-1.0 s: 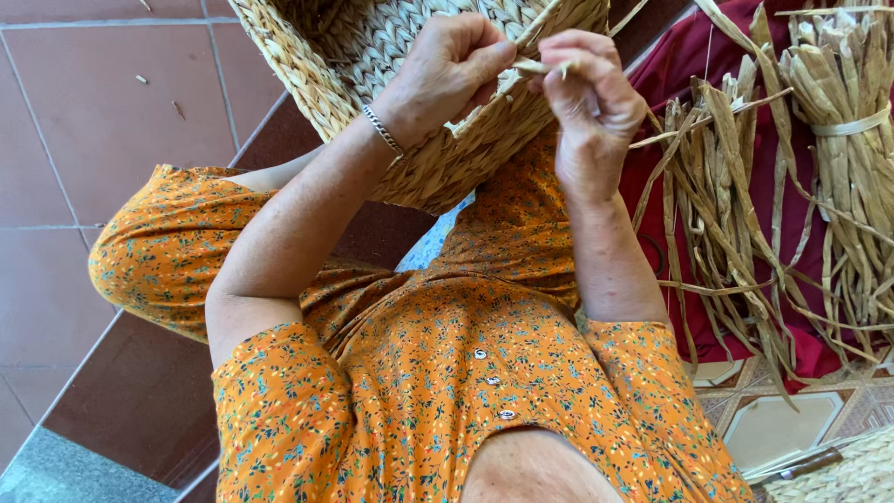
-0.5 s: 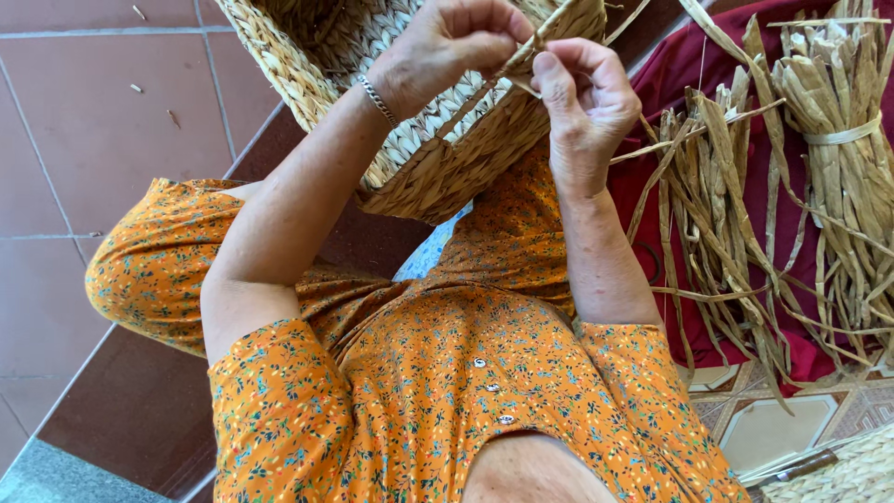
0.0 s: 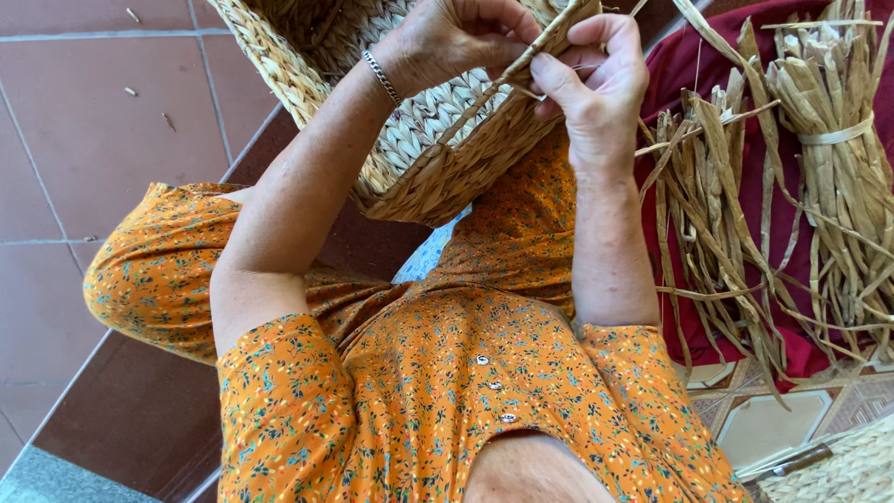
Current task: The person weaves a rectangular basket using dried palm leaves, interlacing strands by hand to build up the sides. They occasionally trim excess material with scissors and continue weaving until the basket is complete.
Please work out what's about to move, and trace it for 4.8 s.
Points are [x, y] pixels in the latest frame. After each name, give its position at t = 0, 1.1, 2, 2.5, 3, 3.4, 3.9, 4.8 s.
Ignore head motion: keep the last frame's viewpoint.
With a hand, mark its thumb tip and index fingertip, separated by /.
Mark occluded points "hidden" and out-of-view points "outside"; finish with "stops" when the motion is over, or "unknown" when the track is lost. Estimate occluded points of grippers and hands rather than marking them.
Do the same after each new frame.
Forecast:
rectangular woven basket: [405, 91] [396, 90] [396, 84] [397, 89] [414, 58] [430, 59] [405, 68] [388, 114]
dark metal scissors: hidden hidden hidden hidden [675, 226] [675, 226] [675, 226] [683, 210]
left hand: [525, 52]/[535, 38] [515, 33]/[525, 38] [530, 22]/[524, 27] [531, 21]/[527, 24] outside [437, 17]/[450, 17] [418, 85]/[424, 80] [407, 94]/[387, 116]
right hand: [543, 54]/[578, 31] [549, 50]/[565, 31] [514, 73]/[549, 53] [613, 18]/[607, 25] [598, 211]/[614, 201] [646, 254]/[657, 250] [705, 252]/[708, 239] [691, 241]/[679, 200]

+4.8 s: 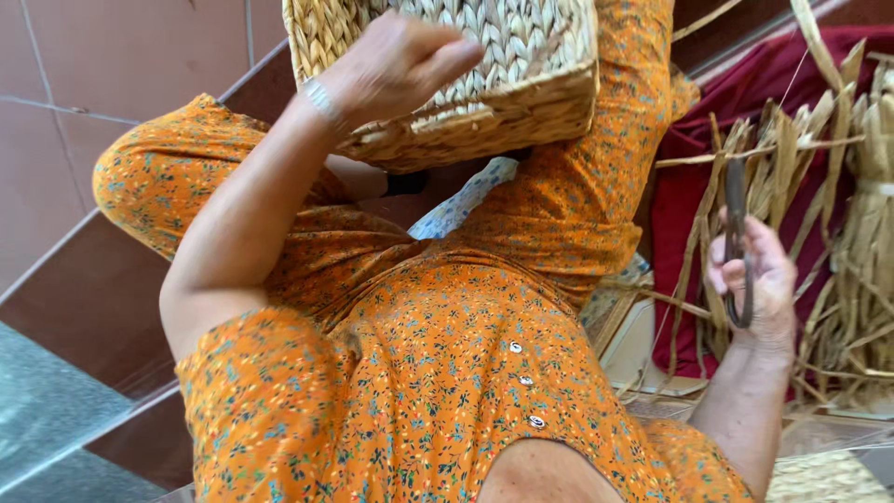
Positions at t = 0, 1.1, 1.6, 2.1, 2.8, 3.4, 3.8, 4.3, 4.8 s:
rectangular woven basket: [447, 70] [437, 100] [438, 97] [447, 88] [439, 64] [434, 63] [437, 82] [443, 75] [450, 84]
dark metal scissors: [736, 235] [626, 143] [609, 141] [730, 60] [597, 10] [558, 23] [557, 43] [427, 118] [392, 134]
left hand: [474, 52]/[444, 73] [563, 102]/[552, 87] [560, 91]/[546, 80] [515, 98]/[492, 89] unknown
right hand: [734, 268]/[727, 222] [624, 194]/[635, 118] [601, 194]/[630, 119] [691, 95]/[714, 59] [561, 28]/outside [544, 27]/[553, 7] [555, 65]/[562, 39] [428, 143]/[426, 104] [394, 164]/[394, 117]

